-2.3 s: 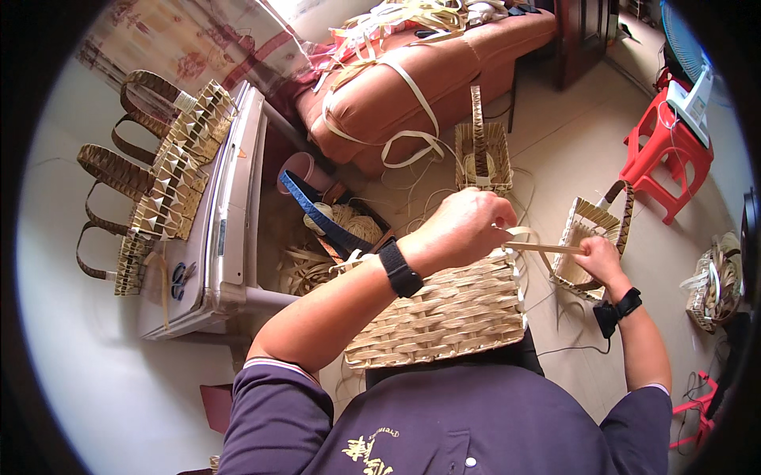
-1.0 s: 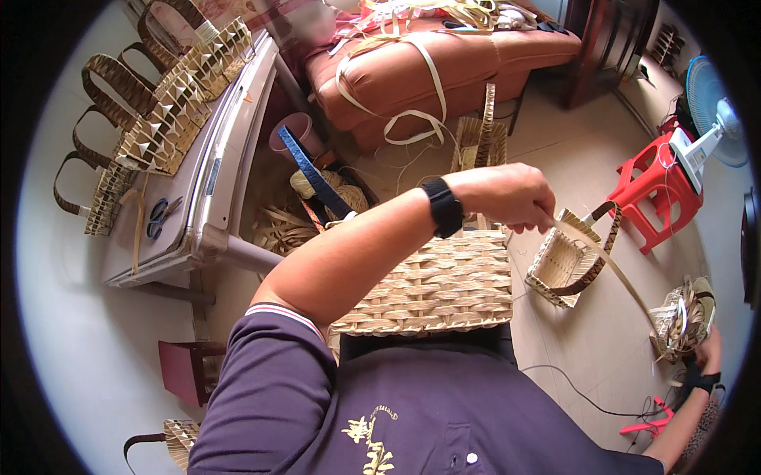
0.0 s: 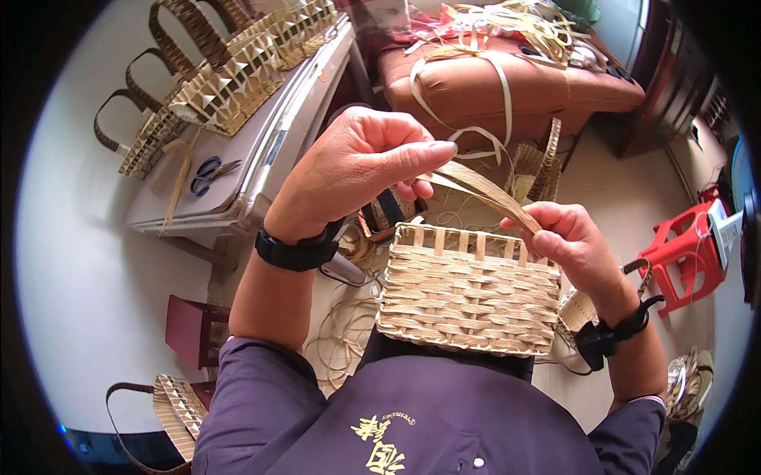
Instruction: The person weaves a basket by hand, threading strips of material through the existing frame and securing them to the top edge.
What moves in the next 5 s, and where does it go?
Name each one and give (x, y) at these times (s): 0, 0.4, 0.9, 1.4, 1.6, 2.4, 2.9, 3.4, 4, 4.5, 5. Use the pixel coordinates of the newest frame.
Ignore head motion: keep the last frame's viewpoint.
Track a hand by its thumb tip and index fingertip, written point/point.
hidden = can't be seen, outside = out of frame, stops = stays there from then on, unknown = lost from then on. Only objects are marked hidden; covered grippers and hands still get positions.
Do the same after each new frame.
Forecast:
long flat tan weaving strip: (482, 188) (430, 227) (410, 233) (569, 252) (583, 265) (547, 262) (543, 255) (522, 238) (513, 235) (503, 239) (483, 236)
left hand: (453, 158)/(446, 180) (385, 231)/(375, 225) (377, 216)/(368, 206) (470, 223)/(482, 193) (543, 237)/(549, 219) (525, 251)/(536, 227) (545, 240)/(542, 240) (559, 223)/(540, 249) (526, 226)/(521, 229) (516, 232)/(506, 239) (520, 225)/(509, 248)
right hand: (535, 246)/(516, 235) (504, 233)/(488, 239) (448, 245)/(444, 254) (591, 264)/(595, 269) (605, 278)/(607, 284) (564, 275)/(565, 281) (563, 271)/(567, 271) (536, 263)/(535, 255) (523, 208)/(517, 213) (527, 250)/(529, 248) (506, 248)/(496, 239)

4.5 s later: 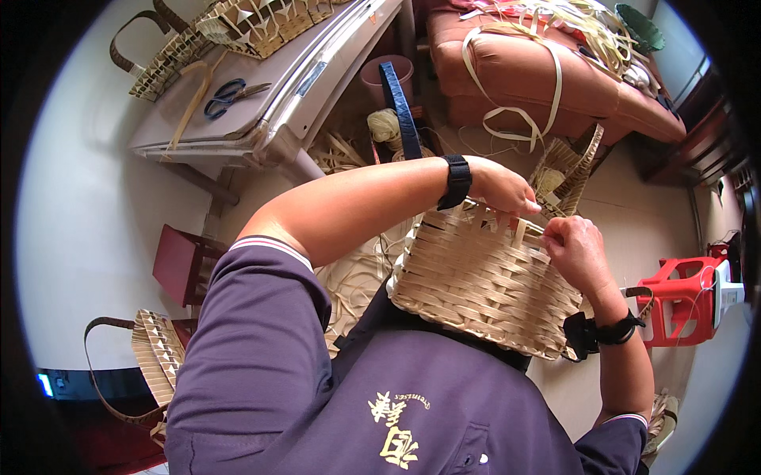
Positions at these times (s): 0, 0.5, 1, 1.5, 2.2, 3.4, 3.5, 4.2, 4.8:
long flat tan weaving strip: (535, 227) (517, 218) (518, 213) (511, 209) (502, 209) (535, 239) (536, 240) (538, 238) (545, 241)
left hand: (550, 223)/(536, 227) (556, 217)/(538, 237) (555, 202)/(534, 228) (517, 220)/(516, 211) (498, 210)/(507, 202) (489, 222)/(486, 216) (488, 223)/(486, 217) (478, 224)/(473, 219) (477, 227)/(473, 222)
right hand: (557, 244)/(559, 243) (538, 237)/(531, 225) (533, 233)/(526, 226) (522, 190)/(522, 180) (525, 230)/(527, 237) (595, 269)/(592, 259) (596, 267)/(593, 259) (595, 270)/(593, 256) (595, 270)/(590, 251)

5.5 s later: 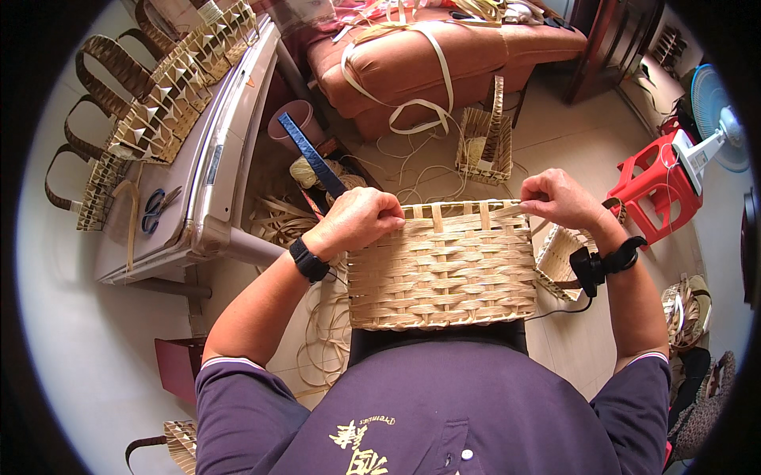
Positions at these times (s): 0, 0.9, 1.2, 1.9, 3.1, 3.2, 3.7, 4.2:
long flat tan weaving strip: (476, 216) (478, 217) (487, 217) (475, 221) (533, 229) stops
right hand: (532, 218)/(537, 218) (546, 211)/(552, 220) (555, 210)/(558, 222) (590, 234)/(577, 237) (634, 246)/(629, 240) (634, 247)/(629, 242) (631, 250)/(627, 247) (630, 251)/(626, 249)

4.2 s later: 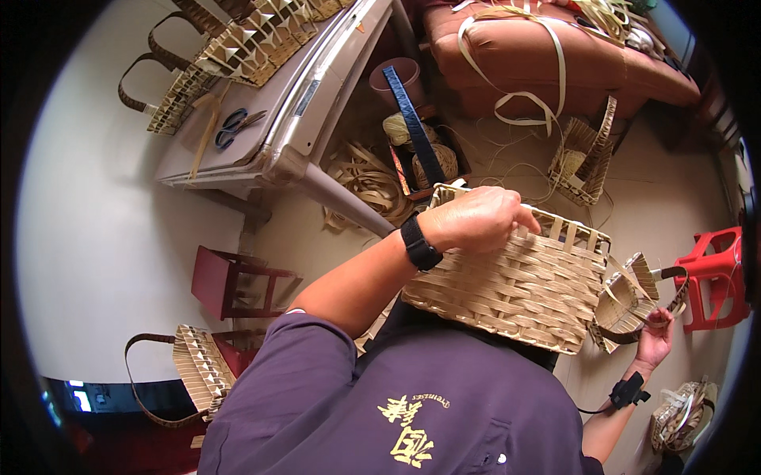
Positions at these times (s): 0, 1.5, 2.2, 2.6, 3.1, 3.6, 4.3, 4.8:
long flat tan weaving strip: (612, 264) (611, 269) (644, 289) (677, 276) (651, 225) (611, 258) (582, 61) (643, 63)
left hand: (518, 236)/(538, 237) (449, 227)/(450, 231) (438, 204)/(430, 201) (639, 263)/(665, 230) (610, 229)/(594, 235) (612, 248)/(581, 251) (538, 117)/(548, 110) (592, 177)/(599, 167)
right hand: (681, 325)/(678, 321) (672, 322)/(670, 322) (724, 330)/(719, 331) unknown

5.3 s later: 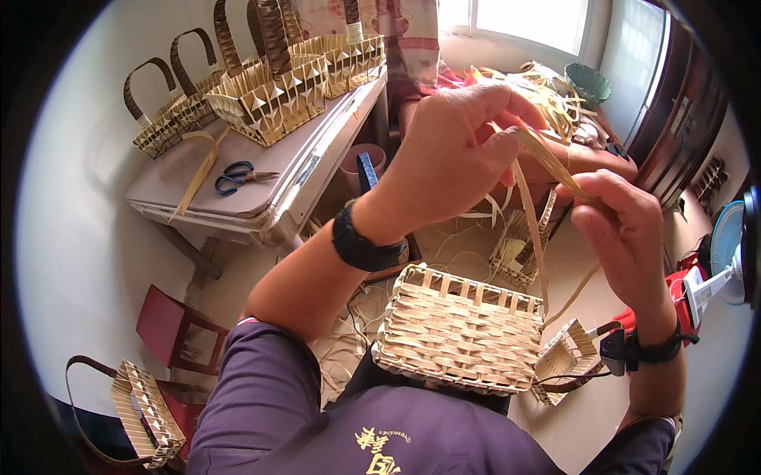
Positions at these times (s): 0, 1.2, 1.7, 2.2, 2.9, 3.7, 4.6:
rectangular woven straw basket: (461, 330) (461, 330) (461, 330) (454, 339) (459, 342) (460, 346) (462, 349)
long flat tan weaving strip: (547, 158) (519, 227) (567, 321) (540, 317) (521, 309) (516, 297) (521, 309)
left hand: (528, 133)/(537, 127) (501, 192)/(517, 143) (536, 293)/(544, 271) (531, 318)/(540, 302) (570, 273)/(546, 293) (506, 312)/(502, 306) (518, 317)/(510, 314)
right hand: (578, 215)/(577, 201) (538, 251)/(524, 255) (591, 331)/(591, 333) (560, 329)/(559, 331) (539, 318)/(533, 309) (534, 302)/(532, 300) (538, 311)/(539, 312)

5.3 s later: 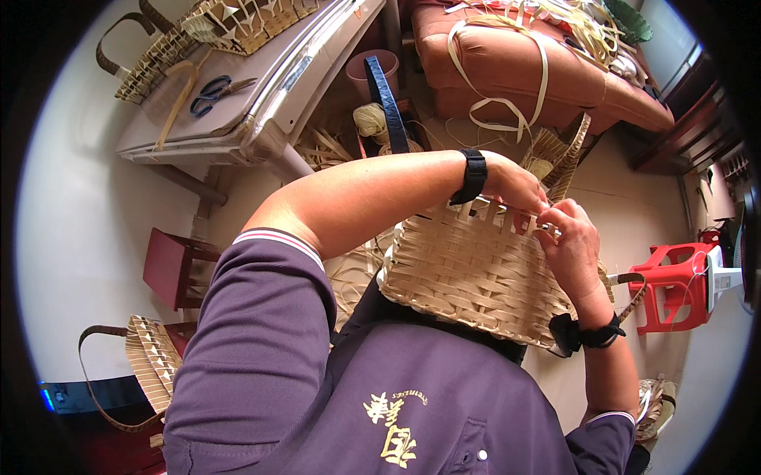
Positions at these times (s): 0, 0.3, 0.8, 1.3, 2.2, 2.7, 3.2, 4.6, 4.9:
long flat tan weaving strip: (535, 220) (527, 213) (528, 203) (514, 210) (494, 195) (501, 181) (478, 183) (445, 194) (445, 195)
left hand: (559, 230)/(549, 239) (575, 208)/(547, 236) (529, 228)/(533, 218) (524, 194)/(523, 186) (545, 168)/(519, 206) (504, 212)/(518, 192) (484, 176)/(482, 184) (446, 199)/(461, 186) (448, 202)/(461, 187)
right hand: (551, 237)/(551, 228) (544, 231)/(535, 226) (540, 196)/(543, 189) (537, 218)/(538, 219) (505, 223)/(498, 211) (511, 183)/(514, 180) (497, 200)/(497, 199) (466, 199)/(467, 198) (467, 208)/(470, 208)

